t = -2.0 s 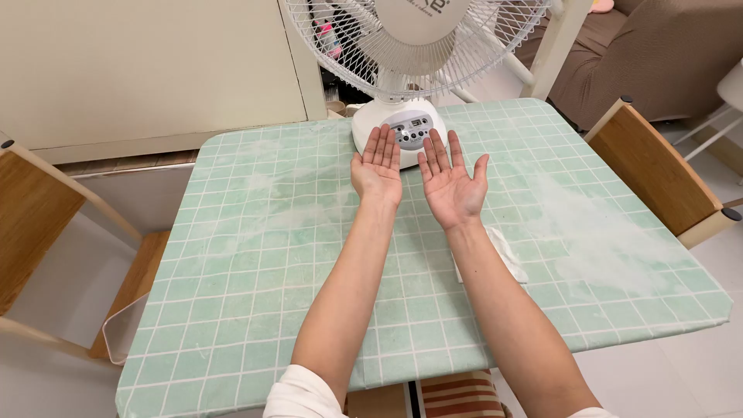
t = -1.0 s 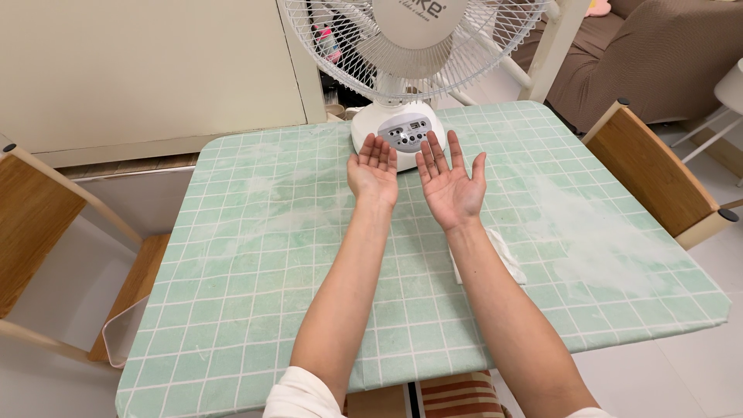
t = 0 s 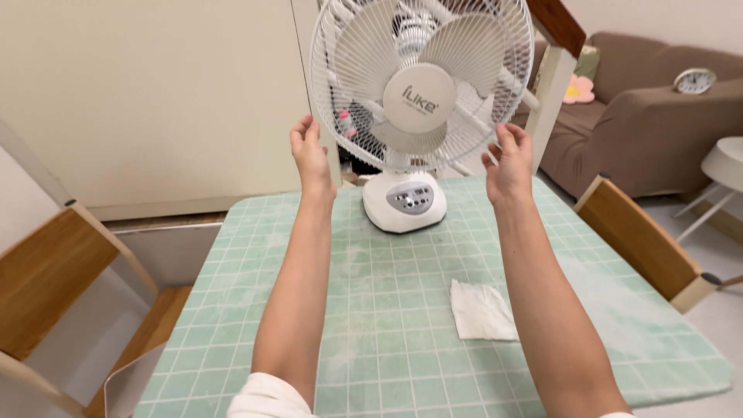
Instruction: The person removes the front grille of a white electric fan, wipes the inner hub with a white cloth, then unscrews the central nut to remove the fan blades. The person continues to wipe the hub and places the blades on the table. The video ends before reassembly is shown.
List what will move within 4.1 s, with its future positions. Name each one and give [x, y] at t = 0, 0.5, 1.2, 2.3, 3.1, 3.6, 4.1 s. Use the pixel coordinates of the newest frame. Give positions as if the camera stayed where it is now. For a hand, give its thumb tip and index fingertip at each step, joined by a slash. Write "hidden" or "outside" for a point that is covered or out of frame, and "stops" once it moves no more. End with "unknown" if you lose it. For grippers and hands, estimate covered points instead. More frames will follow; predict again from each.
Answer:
left hand: [313, 126]/[311, 120] [320, 99]/[325, 107] [341, 110]/[335, 110] [399, 173]/[403, 169] [401, 174]/[392, 165] [374, 165]/[356, 156] [362, 168]/[354, 154]
right hand: [502, 128]/[507, 127] [507, 114]/[516, 116] [493, 124]/[490, 122] [480, 134]/[480, 138] [482, 134]/[490, 139] [491, 130]/[499, 129] [495, 135]/[503, 128]

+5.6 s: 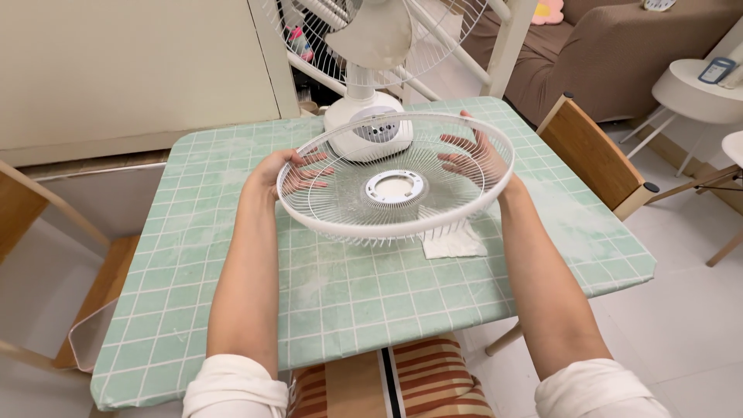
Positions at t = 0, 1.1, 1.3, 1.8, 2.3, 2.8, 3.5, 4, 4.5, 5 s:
white wire front fan grille: [395, 183] [370, 186] [373, 182] [404, 189] [416, 186] stops
white cloth: [450, 236] [450, 236] [448, 231] [519, 137] [455, 97] [407, 126] [414, 122] [407, 130] [404, 154] [384, 143]
left hand: [300, 159]/[317, 150] [281, 165]/[294, 147] [283, 166]/[294, 144] [320, 166]/[330, 140] [339, 165]/[342, 136] [340, 163]/[348, 139] [341, 162]/[347, 132] stops
right hand: [453, 159]/[466, 116] [439, 226]/[430, 207] [441, 220]/[438, 204] [522, 134]/[535, 120] [452, 104]/[461, 96] [414, 147]/[395, 136] [427, 116]/[417, 114] [421, 148]/[407, 129] [420, 159]/[404, 154] [402, 151]/[382, 144]

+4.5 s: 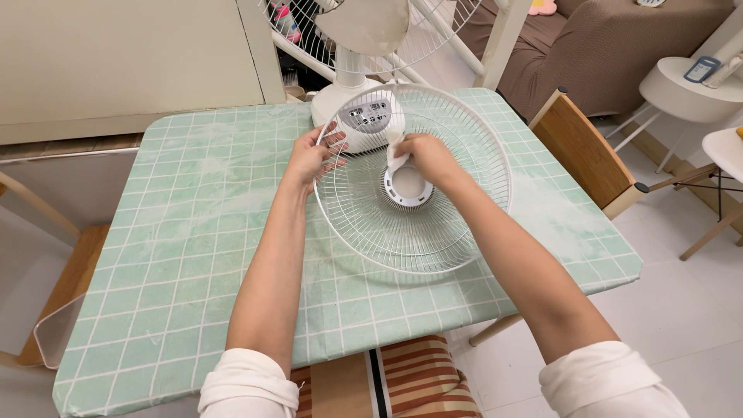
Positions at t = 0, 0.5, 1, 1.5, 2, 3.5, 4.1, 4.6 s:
white cloth: [396, 151] [375, 139] [379, 131] [364, 146] [360, 146] [367, 168] [376, 205] [379, 179]
right hand: [412, 157]/[396, 150] [393, 148]/[373, 139] [396, 144]/[379, 137] [384, 159]/[363, 148] [382, 161]/[360, 152] [385, 177]/[367, 174] [403, 207]/[377, 210] [395, 182]/[378, 176]

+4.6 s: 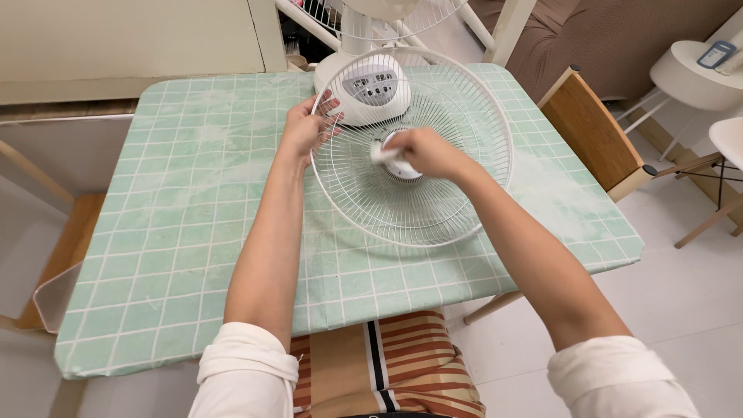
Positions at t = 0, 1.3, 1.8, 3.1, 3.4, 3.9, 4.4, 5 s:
white cloth: [383, 153] [372, 153] [398, 192] [356, 149] [357, 166] [394, 194] [424, 193] [442, 94]
right hand: [399, 158]/[382, 151] [385, 162]/[377, 153] [409, 193]/[402, 194] [362, 154]/[359, 149] [362, 176]/[361, 172] [403, 204]/[402, 199] [438, 198]/[431, 192] [448, 113]/[450, 104]

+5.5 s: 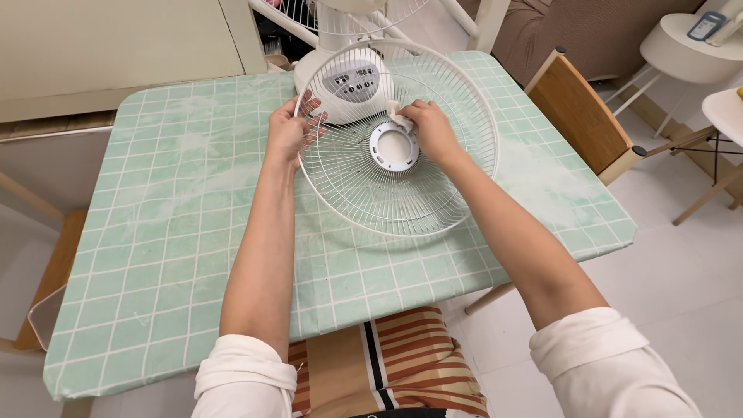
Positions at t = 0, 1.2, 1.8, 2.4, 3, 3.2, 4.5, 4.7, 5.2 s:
white cloth: [399, 115] [415, 110] [404, 87] [398, 116] [339, 129] [349, 135] [348, 155] [353, 152] [359, 189]
right hand: [413, 124]/[401, 115] [429, 122]/[411, 105] [414, 100]/[399, 85] [416, 130]/[393, 118] [359, 132]/[338, 135] [365, 137]/[349, 140] [361, 168]/[345, 157] [363, 163]/[349, 150] [371, 193]/[354, 187]

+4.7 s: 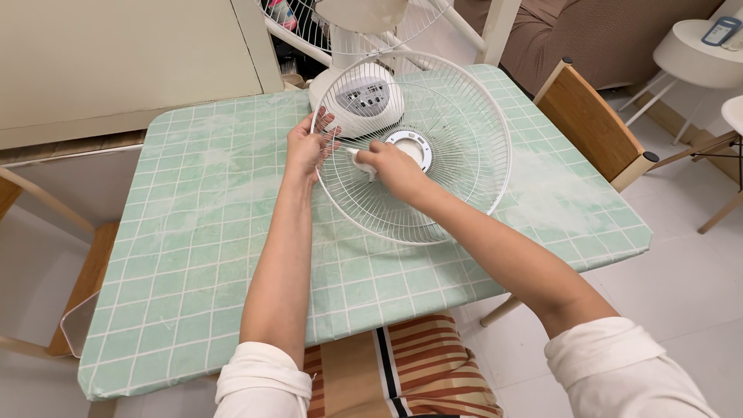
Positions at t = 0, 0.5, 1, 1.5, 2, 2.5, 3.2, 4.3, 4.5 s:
white cloth: [362, 161] [369, 197] [391, 176] [404, 212] [421, 185] [464, 183] [444, 183] [462, 177] [440, 200]
right hand: [372, 172]/[358, 160] [380, 201]/[364, 196] [399, 185]/[386, 178] [410, 211]/[400, 212] [433, 185]/[416, 186] [477, 176]/[456, 178] [448, 182]/[440, 182] [464, 175]/[450, 170] [445, 200]/[428, 197]

